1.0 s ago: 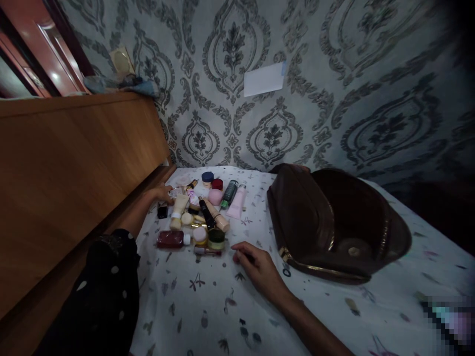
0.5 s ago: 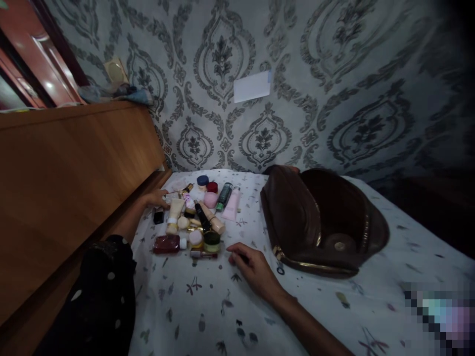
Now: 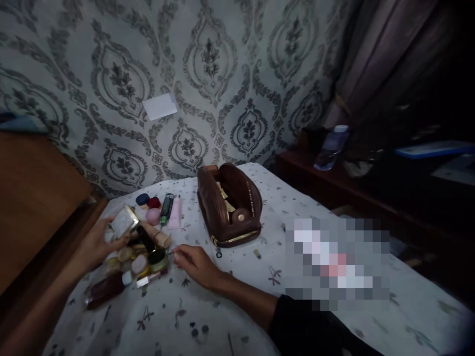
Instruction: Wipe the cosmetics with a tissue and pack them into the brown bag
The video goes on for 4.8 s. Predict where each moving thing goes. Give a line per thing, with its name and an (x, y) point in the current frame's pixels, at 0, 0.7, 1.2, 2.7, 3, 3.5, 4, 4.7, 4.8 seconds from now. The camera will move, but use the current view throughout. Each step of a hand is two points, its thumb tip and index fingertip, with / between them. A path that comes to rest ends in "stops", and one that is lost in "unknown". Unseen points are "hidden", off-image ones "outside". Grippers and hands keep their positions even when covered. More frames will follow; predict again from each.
square gold compact with glittery lid: (124, 221) (181, 290) (184, 279) (183, 287) (183, 287) (189, 290) (184, 283) (185, 287) (182, 290)
white tissue: (109, 233) (157, 303) (189, 291) (171, 279) (176, 279) (188, 289) (198, 312) (172, 288) (168, 292)
left hand: (124, 234)/(118, 216) (156, 313)/(155, 274) (175, 304)/(191, 283) (164, 289)/(176, 269) (166, 289)/(181, 270) (175, 300)/(196, 283) (189, 326)/(204, 308) (172, 287)/(179, 276) (171, 288)/(178, 276)
right hand: (174, 256)/(168, 257) (190, 278)/(184, 266) (191, 279)/(183, 263) (189, 304)/(181, 260) (193, 312)/(184, 268) (194, 313)/(190, 272) (196, 313)/(189, 272) (192, 311)/(185, 267) (193, 312)/(185, 267)

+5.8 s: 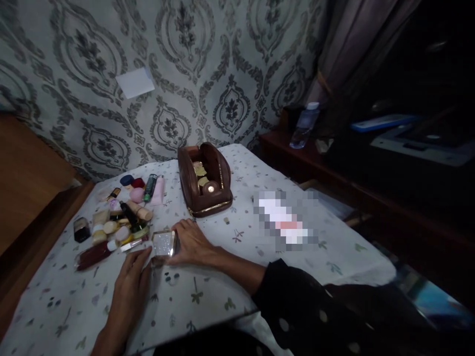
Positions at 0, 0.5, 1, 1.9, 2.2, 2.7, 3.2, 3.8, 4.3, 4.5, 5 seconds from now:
square gold compact with glittery lid: (164, 244) (168, 237) (168, 241) (167, 237) (170, 238) (171, 237) (168, 239) (173, 237) (169, 234) (171, 238) (167, 239)
white tissue: (147, 261) (154, 238) (157, 246) (169, 250) (165, 242) (162, 233) (153, 235) (169, 228) (170, 251) (164, 238) (146, 242)
left hand: (149, 263)/(152, 248) (152, 241)/(160, 229) (151, 252)/(162, 236) (158, 255)/(176, 244) (162, 245)/(172, 245) (163, 240)/(166, 225) (155, 237)/(157, 226) (165, 233)/(175, 224) (167, 254)/(177, 248) (162, 241)/(171, 233) (149, 244)/(153, 235)
right hand: (165, 267)/(171, 233) (169, 256)/(173, 217) (171, 254)/(176, 234) (175, 252)/(177, 230) stops

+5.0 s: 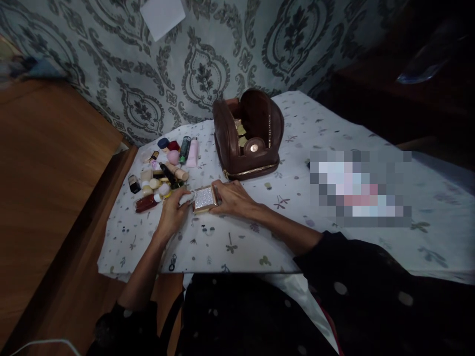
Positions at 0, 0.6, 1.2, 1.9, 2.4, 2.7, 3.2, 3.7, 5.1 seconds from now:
square gold compact with glittery lid: (204, 199) (204, 196) (203, 201) (198, 196) (207, 198) (209, 198) (214, 203) (208, 199) (206, 201)
white tissue: (186, 199) (214, 208) (185, 197) (175, 195) (189, 194) (198, 188) (215, 199) (189, 207) (185, 205)
left hand: (188, 201)/(191, 194) (203, 216)/(217, 207) (192, 197)/(190, 192) (183, 194)/(179, 189) (193, 196)/(195, 190) (197, 191)/(202, 185) (210, 202)/(222, 197) (190, 209)/(195, 201) (188, 207)/(188, 200)
right hand: (211, 210)/(213, 190) (213, 208)/(213, 191) (210, 213)/(212, 191) (203, 187)/(208, 201) (213, 211)/(213, 192) (217, 209)/(212, 193) (216, 208)/(216, 195) (217, 208)/(216, 195) (206, 217)/(214, 184)

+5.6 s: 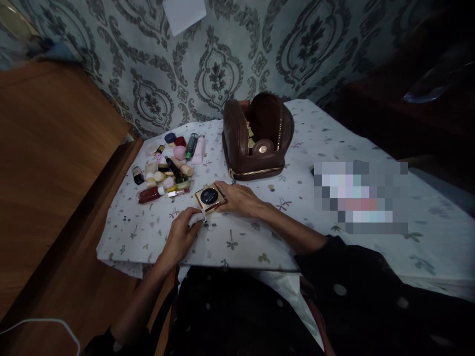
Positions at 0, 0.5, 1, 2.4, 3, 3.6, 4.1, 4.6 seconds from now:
white tissue: (197, 218) (195, 213) (189, 199) (199, 218) (203, 204) (184, 190) (193, 191) (206, 184)
left hand: (200, 221)/(203, 215) (197, 215)/(201, 210) (192, 201)/(194, 195) (199, 220)/(202, 215) (205, 205)/(207, 200) (191, 188)/(189, 185) (195, 191)/(198, 186) (204, 187)/(212, 182)
right hand: (216, 210)/(214, 186) (219, 211)/(217, 188) (209, 210)/(223, 185) (212, 216)/(206, 187) (213, 214)/(206, 186) (208, 185)/(208, 203) (214, 210)/(215, 191) unknown

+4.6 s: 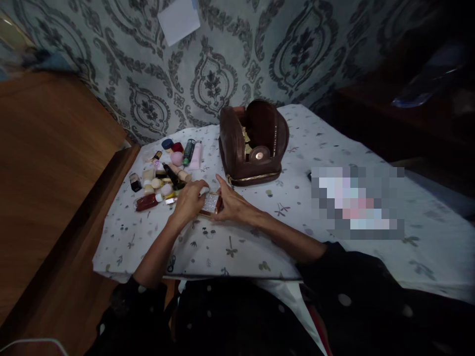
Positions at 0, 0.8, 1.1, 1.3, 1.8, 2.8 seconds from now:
white tissue: (204, 191) (203, 218) (208, 201) (194, 195) (197, 214) (196, 195)
left hand: (202, 194)/(210, 188) (206, 220)/(213, 217) (206, 203)/(215, 199) (195, 198)/(202, 193) (198, 214)/(204, 209) (197, 198)/(203, 192)

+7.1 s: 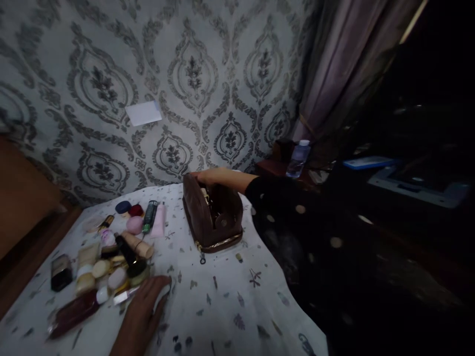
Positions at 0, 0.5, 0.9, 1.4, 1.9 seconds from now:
white tissue: (163, 292) (144, 280) hidden hidden hidden
small pale pink cosmetic: (92, 225) (92, 225) (92, 225) (89, 224) (71, 217)
left hand: (166, 295)/(171, 281) (147, 283)/(152, 267) (131, 302)/(141, 287) (158, 292)/(159, 294) (147, 301)/(151, 289)
right hand: (206, 185)/(198, 182) (159, 235)/(160, 231) (112, 234)/(116, 229) (86, 230)/(90, 220) (62, 222)/(69, 214)

